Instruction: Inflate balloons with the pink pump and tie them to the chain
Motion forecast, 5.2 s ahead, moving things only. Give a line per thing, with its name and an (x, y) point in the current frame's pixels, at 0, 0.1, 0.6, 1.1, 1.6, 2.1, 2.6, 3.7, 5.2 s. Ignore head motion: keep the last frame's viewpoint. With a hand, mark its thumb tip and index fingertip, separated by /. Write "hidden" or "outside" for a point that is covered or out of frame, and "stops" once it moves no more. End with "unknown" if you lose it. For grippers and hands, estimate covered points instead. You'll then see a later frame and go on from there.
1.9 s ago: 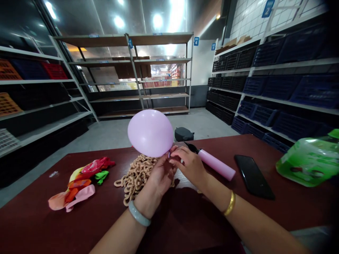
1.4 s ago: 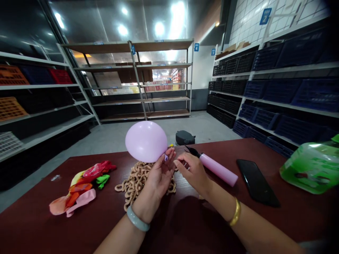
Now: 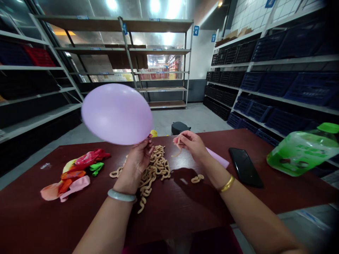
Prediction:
lavender inflated balloon: (117, 114) (107, 122) (124, 121) (137, 119) (139, 118) (152, 125) (169, 127) (167, 127) (175, 127)
short piece of beige chain links: (178, 147) (180, 150) (178, 153) (176, 156) (179, 156) (177, 157) hidden (172, 159) (166, 152)
left hand: (150, 139)/(150, 137) (149, 139)/(149, 136) (153, 140)/(154, 139) (149, 138)/(148, 143) (160, 144)/(158, 145) (163, 147)/(162, 147) (173, 151)/(172, 148) (169, 151)/(167, 152) (171, 146)/(170, 149)
right hand: (179, 136)/(178, 138) (181, 136)/(181, 136) (167, 163)/(164, 164) (174, 144)/(174, 145) (177, 143)/(176, 142) (175, 144)/(175, 144) (171, 150)/(170, 152) (164, 147)/(155, 139) (170, 150)/(166, 152)

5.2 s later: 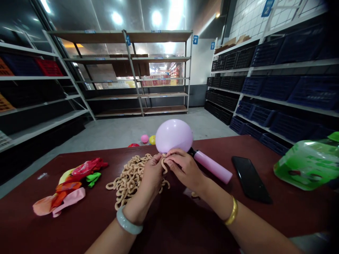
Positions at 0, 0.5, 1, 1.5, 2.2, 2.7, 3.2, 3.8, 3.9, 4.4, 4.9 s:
lavender inflated balloon: (174, 136) (165, 139) (163, 138) (163, 136) (165, 136) (161, 133) (165, 132) (160, 131) (161, 132) (159, 131) (168, 126)
short piece of beige chain links: (164, 164) (172, 167) (174, 165) (175, 165) (171, 166) (172, 167) (169, 166) (170, 168) (170, 168) (173, 169) (170, 165)
left hand: (169, 157)/(169, 160) (170, 161)/(172, 164) (170, 160)/(172, 165) (172, 160)/(173, 168) (171, 160)/(172, 165) (170, 162)/(172, 163) (170, 162)/(172, 164) (167, 163)/(170, 164) (167, 164)/(171, 165) (167, 162)/(170, 164) (166, 159)/(167, 161)
right hand: (168, 162)/(164, 164) (172, 159)/(171, 161) (173, 157)/(174, 161) (176, 158)/(174, 159) (174, 158)/(172, 163) (171, 159)/(173, 161) (173, 161)/(169, 161) (169, 161)/(171, 162) (169, 162)/(171, 162) (169, 161)/(174, 163) (170, 156)/(170, 162)

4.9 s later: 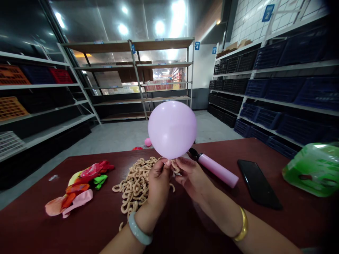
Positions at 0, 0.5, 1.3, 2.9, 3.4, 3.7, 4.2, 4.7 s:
lavender inflated balloon: (172, 129) (165, 129) (162, 140) (118, 155) hidden hidden hidden hidden
light pink balloon: (81, 200) (81, 200) (81, 200) (81, 200) (81, 202) (120, 178) (166, 149) (174, 164)
short piece of beige chain links: (175, 167) (175, 170) (183, 172) hidden hidden hidden (182, 174) (182, 174)
left hand: (171, 162)/(172, 163) (172, 161)/(172, 167) (184, 165)/(183, 169) (142, 161)/(147, 157) (127, 161)/(134, 157) (129, 158)/(134, 153) (161, 153)/(163, 149) (172, 160)/(176, 164)
right hand: (176, 159)/(175, 164) (174, 160)/(174, 161) (181, 154)/(184, 156) unknown

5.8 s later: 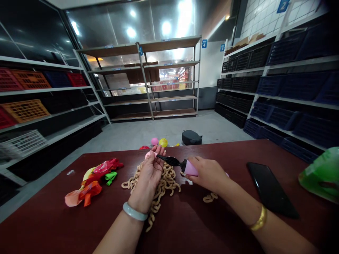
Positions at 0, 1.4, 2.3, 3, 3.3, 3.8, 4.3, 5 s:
light pink balloon: (150, 156) (142, 155) (126, 144) (108, 147) (114, 147) (131, 146) (105, 148) (127, 147)
pink hand pump: (191, 168) (183, 171) (188, 167) (185, 169) (183, 168) (176, 169) (185, 169) (177, 171)
left hand: (155, 151)/(155, 146) (154, 150)/(154, 152) (143, 148)/(144, 147) (128, 146)/(127, 149) (133, 146)/(134, 149) (151, 150)/(149, 154) (127, 146)/(126, 150) (148, 150)/(146, 154)
right hand: (189, 175)/(189, 162) (182, 179)/(181, 165) (188, 174)/(187, 159) (187, 175)/(186, 161) (187, 175)/(187, 162) (179, 180)/(181, 166) (188, 177)/(187, 165) (180, 182)/(181, 168)

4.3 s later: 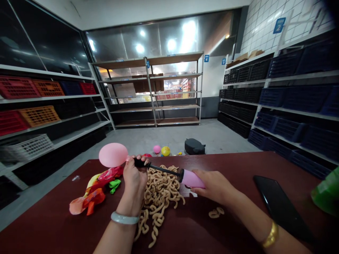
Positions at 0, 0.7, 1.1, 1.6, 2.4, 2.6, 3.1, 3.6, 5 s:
light pink balloon: (113, 155) (134, 154) (115, 156) (138, 157) (128, 157) (138, 157) (113, 154) (135, 156) (132, 153)
pink hand pump: (191, 179) (183, 182) (192, 180) (185, 181) (191, 180) (187, 182) (192, 180) (188, 180) (187, 180)
left hand: (134, 154)/(133, 158) (154, 158)/(152, 162) (137, 155)/(135, 159) (164, 162)/(161, 166) (154, 159)/(152, 163) (163, 162)/(161, 166) (139, 155)/(138, 159) (162, 162)/(159, 166) (164, 161)/(160, 166)
right hand: (193, 189)/(192, 176) (186, 194)/(186, 179) (194, 190)/(193, 176) (188, 193)/(188, 178) (195, 189)/(192, 175) (190, 192)/(189, 177) (195, 191)/(191, 176) (191, 192)/(191, 179) (188, 191)/(188, 174)

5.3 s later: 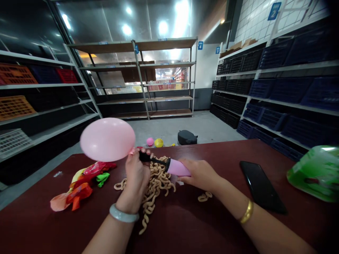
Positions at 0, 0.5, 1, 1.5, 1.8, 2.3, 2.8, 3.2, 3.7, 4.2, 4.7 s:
light pink balloon: (108, 140) (91, 152) (113, 149) (79, 151) (110, 146) (115, 148) (79, 149) (118, 146) (73, 150) (98, 151) (104, 148)
left hand: (141, 148)/(138, 152) (134, 148)/(131, 153) (149, 152)/(145, 156) (122, 146)/(121, 151) (143, 151)/(142, 155) (146, 152)/(147, 156) (123, 148)/(124, 153) (150, 153)/(150, 158) (122, 146)/(122, 152) (137, 149)/(137, 154) (147, 151)/(146, 156)
right hand: (180, 179)/(178, 163) (184, 175)/(182, 161) (177, 181)/(177, 165) (183, 175)/(182, 161) (181, 178)/(180, 164) (180, 179)/(177, 163) (188, 175)/(183, 161) (182, 178)/(179, 164) (181, 180)/(177, 164) (186, 176)/(184, 162) (177, 181)/(175, 163)

